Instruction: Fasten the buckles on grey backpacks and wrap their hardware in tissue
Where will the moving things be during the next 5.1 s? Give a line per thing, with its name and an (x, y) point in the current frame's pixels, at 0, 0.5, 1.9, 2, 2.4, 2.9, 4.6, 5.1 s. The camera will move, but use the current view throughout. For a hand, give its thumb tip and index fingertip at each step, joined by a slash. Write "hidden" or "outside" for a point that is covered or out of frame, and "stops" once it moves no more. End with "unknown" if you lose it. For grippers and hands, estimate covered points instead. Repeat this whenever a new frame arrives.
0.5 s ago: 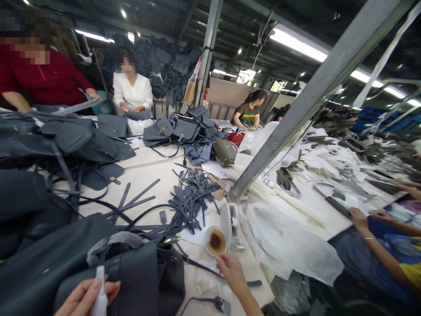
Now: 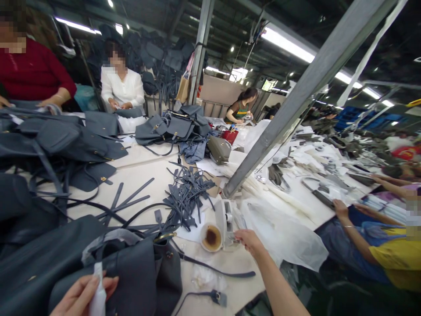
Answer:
grey backpack: hidden (118, 304) outside (97, 315) outside outside outside hidden
white tissue strip: hidden (99, 315) outside outside outside outside outside hidden
right hand: (234, 230)/(235, 230) (191, 268)/(200, 277) outside/(93, 292) outside/(94, 295) outside/(73, 307) outside/(70, 311) unknown

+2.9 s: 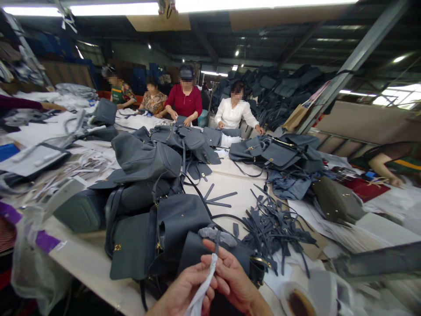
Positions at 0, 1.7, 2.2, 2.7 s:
grey backpack: (217, 263) (202, 169) hidden hidden
white tissue strip: (203, 288) (215, 131) hidden hidden
grey backpack: (171, 228) (171, 228) (171, 228) (182, 230)
left hand: (219, 271)/(216, 271) (192, 128)/(192, 135) (173, 186)/(168, 195) (199, 252)/(201, 239)

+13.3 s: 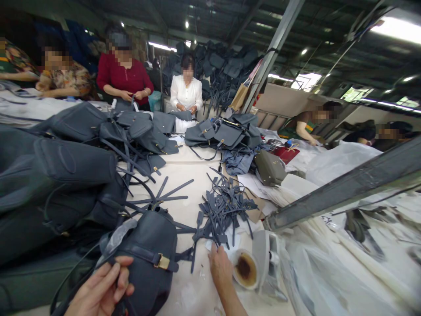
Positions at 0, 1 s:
left hand: (122, 268)/(128, 260) (116, 261)/(123, 258)

